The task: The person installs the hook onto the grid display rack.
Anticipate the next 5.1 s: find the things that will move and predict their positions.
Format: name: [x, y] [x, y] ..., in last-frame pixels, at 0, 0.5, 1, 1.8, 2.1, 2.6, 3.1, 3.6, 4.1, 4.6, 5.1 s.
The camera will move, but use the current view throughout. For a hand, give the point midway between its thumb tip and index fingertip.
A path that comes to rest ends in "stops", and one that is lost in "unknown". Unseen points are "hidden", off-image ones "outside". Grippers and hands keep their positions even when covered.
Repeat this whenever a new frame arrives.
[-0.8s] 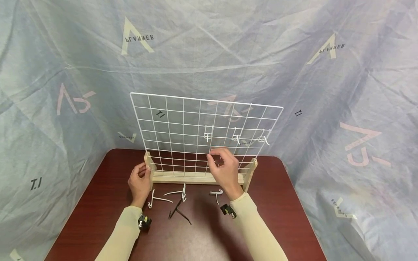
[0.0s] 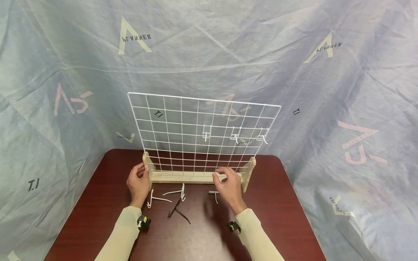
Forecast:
right hand: [215, 173] [218, 184] [218, 193] [215, 199] [217, 200] [218, 199] [216, 198] [216, 197] [217, 195] [213, 194] [210, 189]

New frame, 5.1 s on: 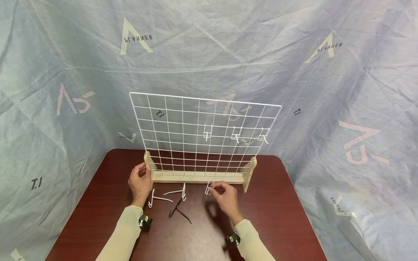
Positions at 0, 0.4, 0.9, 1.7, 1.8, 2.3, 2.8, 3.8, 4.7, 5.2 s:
short white wire hook: [209, 188] [206, 184] [204, 177] [198, 162] [196, 159] [190, 147] [183, 135] [177, 128] [178, 132] [179, 131]
right hand: [211, 189] [208, 184] [206, 178] [197, 164] [196, 162] [190, 150] [182, 139] [173, 130] [175, 137] [176, 140]

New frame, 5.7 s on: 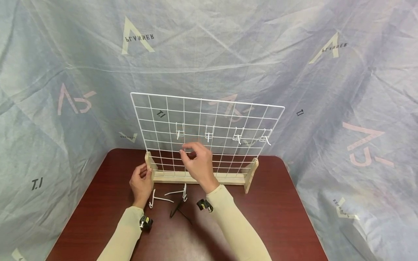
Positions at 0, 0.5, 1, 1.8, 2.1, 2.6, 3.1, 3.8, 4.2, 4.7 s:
right hand: [182, 150] [182, 165] [181, 185] [181, 208] [181, 212] [180, 214] [180, 214] [185, 212] stops

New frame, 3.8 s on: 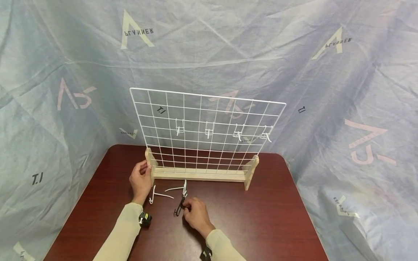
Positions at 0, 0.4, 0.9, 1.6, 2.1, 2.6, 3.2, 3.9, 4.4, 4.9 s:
black wire hook: [180, 207] [180, 209] [180, 210] [177, 201] [174, 193] [174, 182] [171, 163] [157, 141] [148, 132] [145, 122]
right hand: [185, 208] [184, 207] [183, 207] [181, 198] [179, 191] [175, 182] [170, 160] [158, 142] [148, 131] [142, 125]

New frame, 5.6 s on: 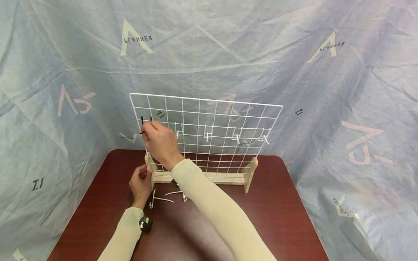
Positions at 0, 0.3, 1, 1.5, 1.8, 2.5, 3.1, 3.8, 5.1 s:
right hand: [145, 131] [144, 131] [142, 139] [144, 146] [150, 150] [165, 170] [179, 183] [180, 190] [186, 195]

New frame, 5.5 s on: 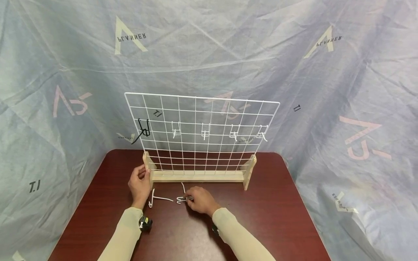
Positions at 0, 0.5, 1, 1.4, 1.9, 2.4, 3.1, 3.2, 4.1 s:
long white wire hook: [184, 197] [185, 202] [180, 208] [181, 208] [181, 207] [182, 209] [186, 210] [188, 210] [195, 210]
right hand: [186, 199] [186, 203] [183, 206] [185, 201] [185, 203] [188, 206] [192, 209] [193, 209] [196, 207]

